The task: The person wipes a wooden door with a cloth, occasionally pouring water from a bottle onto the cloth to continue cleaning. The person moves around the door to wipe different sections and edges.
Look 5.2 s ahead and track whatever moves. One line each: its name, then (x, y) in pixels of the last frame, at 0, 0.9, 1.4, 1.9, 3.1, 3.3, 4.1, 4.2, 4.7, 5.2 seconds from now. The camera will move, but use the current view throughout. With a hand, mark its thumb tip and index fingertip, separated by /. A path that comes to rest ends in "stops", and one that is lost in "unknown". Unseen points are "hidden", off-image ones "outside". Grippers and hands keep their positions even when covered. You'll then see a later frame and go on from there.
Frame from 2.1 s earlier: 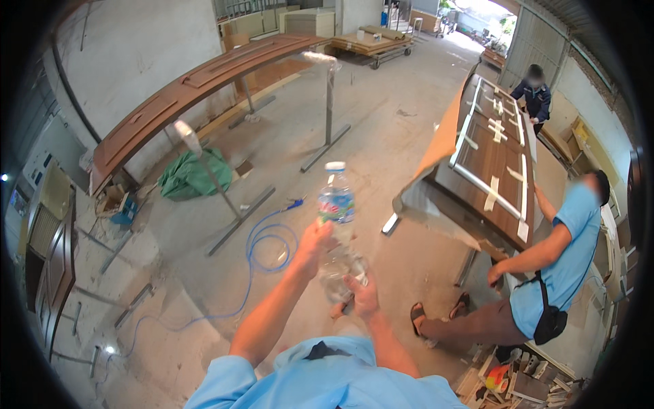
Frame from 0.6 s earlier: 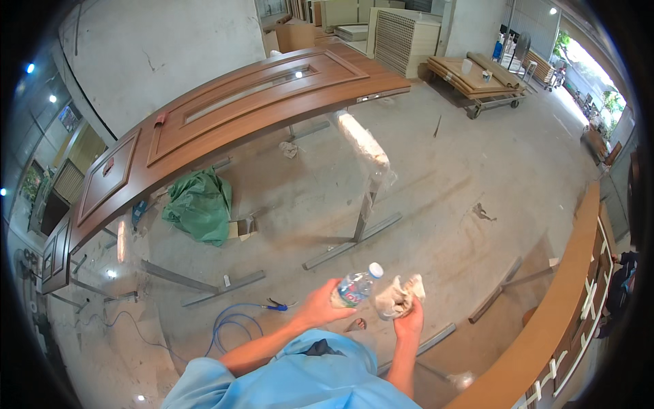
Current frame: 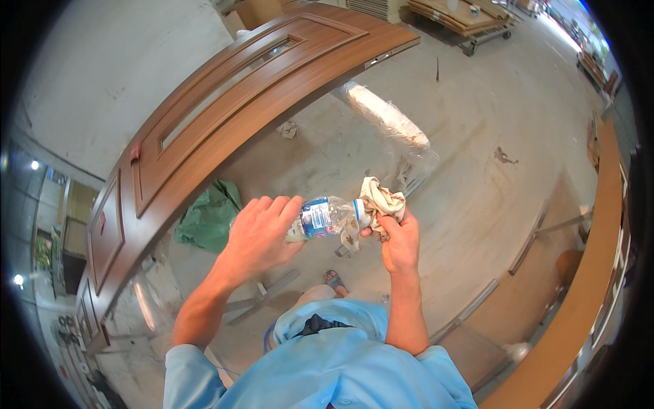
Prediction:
clear plastic water bottle: (310, 220) (273, 116) (261, 104) (264, 111) (270, 123) (277, 122) (296, 114) (301, 110) (287, 111) (210, 254)
off-white cleaning cloth: (378, 204) (342, 114) (335, 88) (353, 75) (346, 72) (318, 88) (383, 69) (371, 75) (337, 83) (265, 179)
left hand: (298, 240)/(300, 205) (284, 128)/(276, 112) (269, 107)/(257, 100) (266, 123)/(264, 102) (274, 138)/(276, 119) (281, 137)/(283, 118) (298, 129)/(294, 105) (302, 126)/(297, 103) (293, 131)/(281, 104) (222, 263)/(209, 251)
right hand: (381, 213)/(375, 194) (339, 111)/(345, 108) (325, 88)/(342, 81) (341, 76)/(359, 74) (340, 69)/(366, 71) (312, 86)/(343, 82) (381, 58)/(391, 67) (368, 65)/(381, 73) (337, 73)/(363, 71) (269, 153)/(262, 156)

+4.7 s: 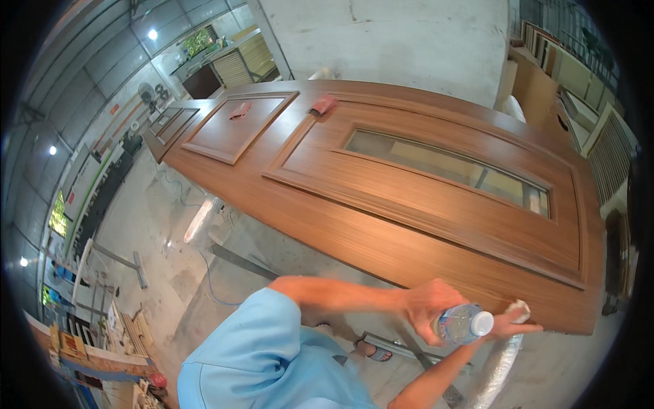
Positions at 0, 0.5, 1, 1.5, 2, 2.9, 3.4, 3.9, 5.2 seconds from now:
clear plastic water bottle: (460, 324) (278, 301) (237, 251) (255, 226) (252, 214) (247, 199) (320, 146) (327, 134) (244, 177)
off-white cleaning cloth: (517, 311) (386, 293) (395, 200) (395, 149) (370, 150) (457, 168) (446, 171) (415, 158) (509, 179)
left hand: (437, 344)/(466, 310) (276, 321)/(280, 296) (245, 266)/(242, 246) (270, 237)/(253, 217) (268, 221)/(246, 207) (263, 208)/(242, 191) (306, 157)/(314, 132) (317, 143)/(326, 121) (253, 178)/(249, 168)
right hand: (527, 311)/(537, 326) (415, 288)/(408, 277) (442, 93)/(427, 91) (399, 145)/(401, 133) (361, 155)/(355, 152) (442, 178)/(444, 161) (436, 183)/(441, 164) (404, 171)/(410, 162) (506, 188)/(513, 181)

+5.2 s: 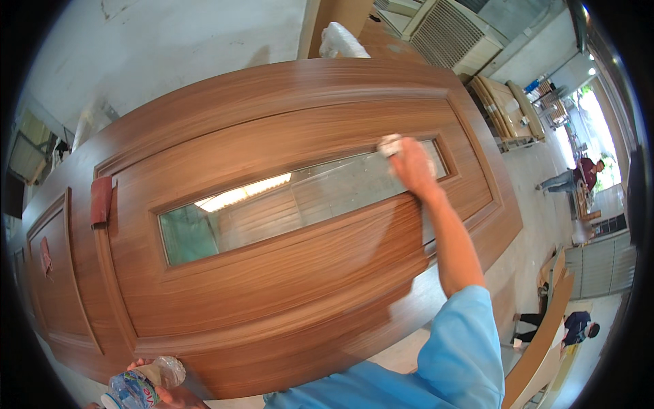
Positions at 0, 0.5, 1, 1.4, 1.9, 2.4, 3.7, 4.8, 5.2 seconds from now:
clear plastic water bottle: (141, 387) (157, 398) outside outside outside outside outside outside outside
off-white cleaning cloth: (390, 146) (390, 143) (163, 242) (133, 233) (169, 408) outside outside outside hidden
curled red sandpaper with white printed back: (101, 201) (101, 201) (101, 201) (101, 201) (101, 201) (101, 201) (53, 241) hidden outside
folded red sandpaper with white strip: (46, 256) (46, 256) (46, 256) (46, 256) (46, 256) (46, 256) (46, 256) hidden outside
left hand: (148, 384)/(126, 365) (152, 346)/(123, 330) outside/(161, 395) outside outside outside outside outside outside
right hand: (392, 159)/(398, 147) (381, 149)/(390, 143) (165, 247)/(167, 233) (143, 251)/(136, 240) (178, 408)/(164, 403) (112, 340)/(98, 325) (51, 237)/(52, 232) unknown

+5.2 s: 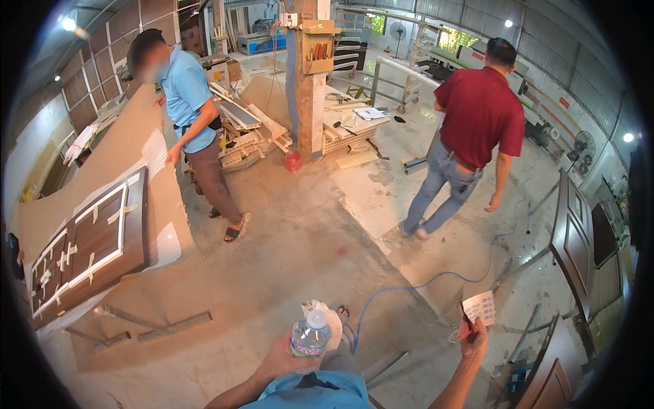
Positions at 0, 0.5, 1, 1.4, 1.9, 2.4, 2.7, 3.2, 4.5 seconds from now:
clear plastic water bottle: (310, 336) (347, 185) (340, 120) (343, 98) (334, 82) (335, 84) (340, 94) (363, 129) (159, 401)
off-white cleaning cloth: (325, 317) (350, 171) (342, 114) (338, 93) (326, 80) (326, 83) (332, 93) (354, 134) (142, 399)
curled red sandpaper with white printed back: (478, 309) (431, 195) (384, 144) (361, 126) (340, 109) hidden hidden hidden hidden
folded red sandpaper with white strip: (467, 327) (426, 205) (380, 149) (359, 130) hidden hidden hidden hidden hidden
left hand: (320, 359)/(313, 330) (359, 195)/(348, 182) (350, 125)/(341, 120) (349, 100)/(341, 97) (342, 81)/(331, 84) (342, 82)/(331, 86) (346, 91)/(337, 96) (363, 123)/(358, 132) (162, 407)/outside
right hand: (480, 318)/(477, 311) (434, 199)/(433, 197) (387, 146)/(388, 146) (364, 125)/(364, 126) (340, 104)/(342, 107) (323, 109)/(322, 114) (331, 115)/(328, 124) (357, 152)/(359, 165) (169, 387)/(163, 405)

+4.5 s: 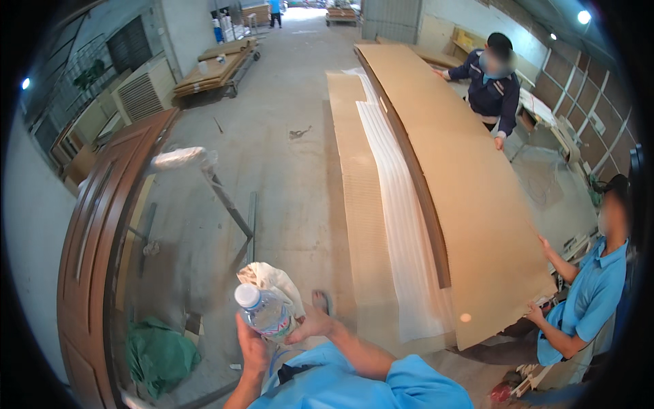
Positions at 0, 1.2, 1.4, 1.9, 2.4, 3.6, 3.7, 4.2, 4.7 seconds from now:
clear plastic water bottle: (268, 312) (253, 74) (243, 77) (213, 71) (161, 88) (113, 127) stops
off-white cleaning cloth: (271, 281) (229, 102) (231, 102) (199, 121) (122, 114) (142, 223) (150, 211) (146, 194) (136, 199)
left hand: (255, 331)/(247, 303) (228, 85)/(232, 86) (223, 78)/(228, 78) (186, 91)/(187, 92) (122, 49)/(117, 48) (119, 181)/(118, 188) (126, 168)/(128, 173) (121, 157)/(116, 163) (116, 160)/(109, 169)
right hand: (284, 343)/(264, 307) (260, 76)/(252, 76) (252, 77)/(244, 76) (218, 69)/(213, 75) (166, 85)/(161, 93) (119, 119)/(113, 133) stops

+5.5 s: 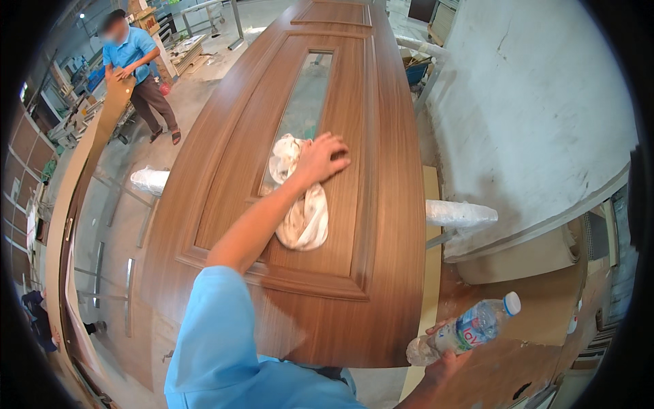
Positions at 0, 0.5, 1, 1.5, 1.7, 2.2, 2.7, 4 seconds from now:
clear plastic water bottle: (465, 330) (466, 302) (472, 302) (488, 320) (492, 332) (495, 335) (436, 364) (222, 373)
off-white cleaning cloth: (299, 196) (299, 196) (299, 196) (293, 293) (362, 316) (363, 295) (310, 355) (192, 323)
left hand: (346, 165)/(342, 153) (349, 150)/(341, 137) (326, 133)/(312, 121) (358, 332)/(353, 293) (424, 350)/(421, 318) (397, 318)/(390, 299) (401, 407)/(392, 376) (238, 379)/(223, 374)
right hand: (446, 349)/(461, 317) (450, 319)/(462, 293) (454, 317)/(468, 293) (471, 340)/(485, 307) (476, 353)/(488, 320) (486, 353)/(491, 326) (421, 368)/(441, 329) (214, 318)/(182, 288)

